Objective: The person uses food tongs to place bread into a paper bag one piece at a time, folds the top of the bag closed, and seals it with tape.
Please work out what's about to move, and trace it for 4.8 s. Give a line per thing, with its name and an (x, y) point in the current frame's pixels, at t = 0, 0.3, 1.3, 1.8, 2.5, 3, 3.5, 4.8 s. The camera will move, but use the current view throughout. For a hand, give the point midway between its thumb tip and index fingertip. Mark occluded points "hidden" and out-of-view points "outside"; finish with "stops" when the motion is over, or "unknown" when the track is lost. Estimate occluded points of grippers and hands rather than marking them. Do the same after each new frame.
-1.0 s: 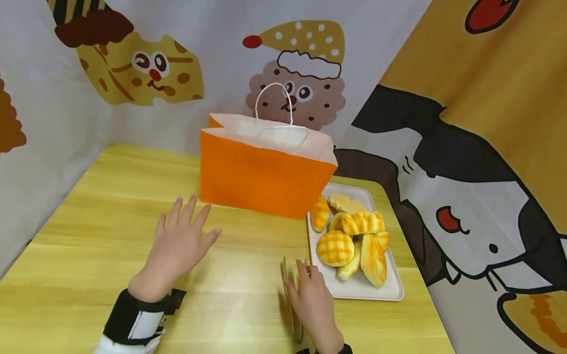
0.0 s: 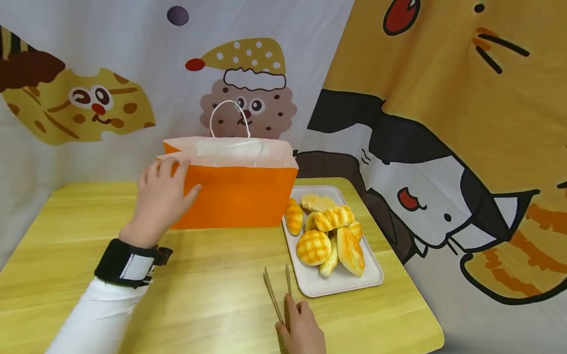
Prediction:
orange paper bag: (229, 185) (230, 183) (219, 198) (220, 207) (218, 209) (218, 209) (220, 206) (218, 203)
metal food tongs: (281, 300) (281, 300) (281, 292) (284, 287) (305, 282) (331, 289) (338, 290) (348, 280)
left hand: (196, 175) (189, 183) (192, 213) (184, 232) (183, 235) (180, 231) (181, 231) (162, 221)
right hand: (284, 311) (284, 310) (294, 301) (295, 298) (313, 303) (336, 302) (340, 299) (349, 285)

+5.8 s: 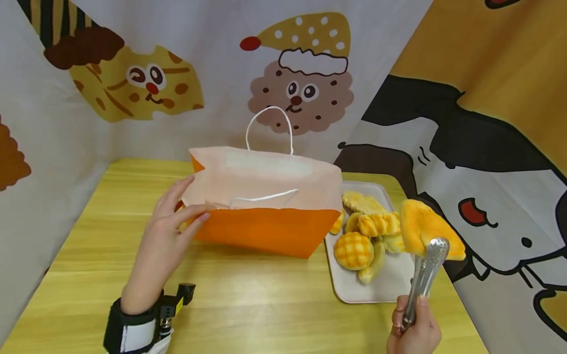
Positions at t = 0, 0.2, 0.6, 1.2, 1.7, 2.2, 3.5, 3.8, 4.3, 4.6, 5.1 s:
orange paper bag: (265, 203) (265, 203) (263, 210) (258, 213) (256, 209) (256, 205) (250, 198) (251, 200) (253, 200) (255, 199) (258, 197)
metal food tongs: (424, 277) (412, 246) (348, 208) (327, 220) (322, 212) (324, 201) (383, 215) (393, 234) (396, 256) (399, 266) (389, 269)
triangular toast bread: (428, 230) (406, 194) (321, 176) (289, 192) (284, 204) (237, 228) stops
left hand: (210, 216) (212, 221) (208, 231) (202, 244) (204, 240) (200, 242) (200, 236) (201, 239) (206, 236) (209, 235) (210, 232)
right hand: (420, 291) (411, 271) (368, 233) (343, 229) (339, 223) (342, 213) (387, 234) (398, 253) (402, 277) (404, 288) (397, 289)

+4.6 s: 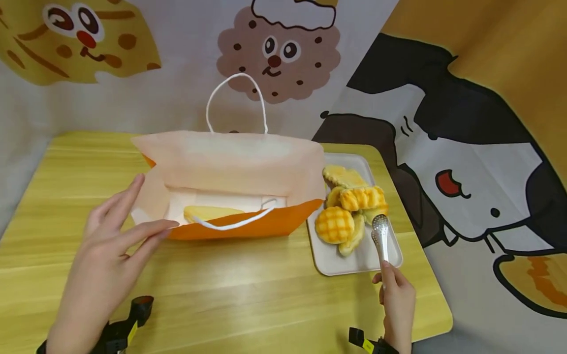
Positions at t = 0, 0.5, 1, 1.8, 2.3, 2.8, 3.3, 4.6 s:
orange paper bag: (229, 187) (232, 185) (234, 189) (236, 189) (234, 190) (235, 191) stops
metal food tongs: (382, 245) (372, 247) (369, 248) (367, 251) (387, 252) (415, 225) (370, 195) (304, 203)
pale oval bread: (353, 238) (353, 238) (353, 238) (355, 240) (378, 235) (407, 204) (360, 162) (260, 200)
left hand: (173, 233) (174, 232) (175, 236) (180, 240) (179, 239) (180, 242) (181, 244) (181, 247)
right hand: (386, 266) (379, 267) (375, 268) (374, 268) (394, 272) (419, 252) (376, 228) (320, 224)

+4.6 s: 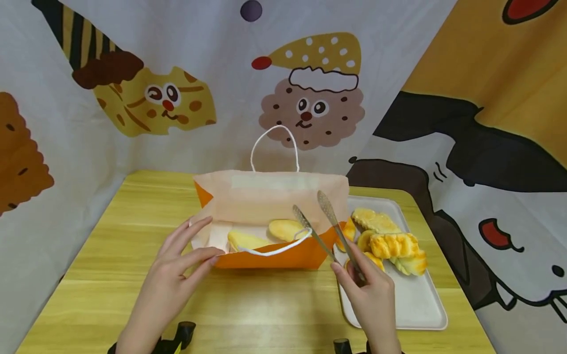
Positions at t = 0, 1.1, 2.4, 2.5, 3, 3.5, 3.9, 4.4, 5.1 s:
metal food tongs: (327, 233) (345, 241) (437, 275) (432, 273) (419, 276) (399, 274) (398, 269) stops
right hand: (342, 254) (355, 263) (445, 300) (444, 302) (426, 303) (408, 300) (404, 292) (399, 287) (397, 285)

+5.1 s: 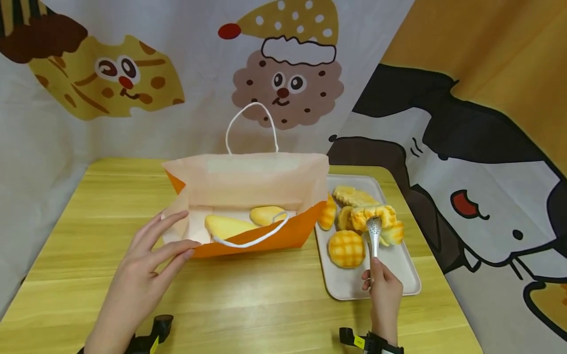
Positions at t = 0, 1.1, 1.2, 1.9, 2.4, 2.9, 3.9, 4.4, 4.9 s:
metal food tongs: (374, 244) (392, 242) (395, 240) (359, 208) (322, 209) (302, 212) (293, 213) (292, 209) (310, 198)
long ridged bread: (373, 216) (391, 206) (394, 203) (352, 163) (300, 164) (271, 171) (246, 213) (274, 224) (274, 224)
right hand: (376, 262) (396, 267) (398, 265) (371, 239) (338, 233) (316, 231) (313, 227) (313, 225) (330, 218)

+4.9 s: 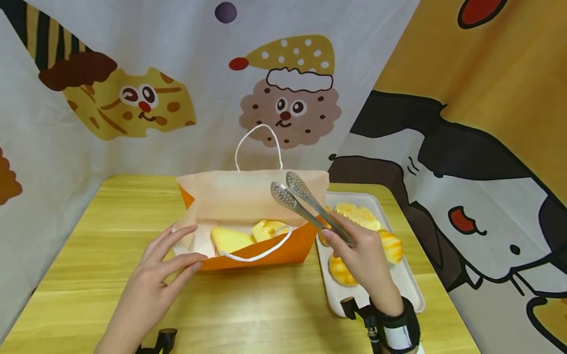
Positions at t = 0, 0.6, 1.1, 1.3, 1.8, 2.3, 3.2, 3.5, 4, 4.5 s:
metal food tongs: (310, 207) (357, 206) (373, 238) (372, 251) (375, 264) (375, 273) (362, 282) (360, 281) (358, 281) (367, 284)
right hand: (329, 226) (372, 231) (383, 264) (384, 276) (386, 287) (388, 293) (381, 312) (376, 308) (373, 302) (385, 305)

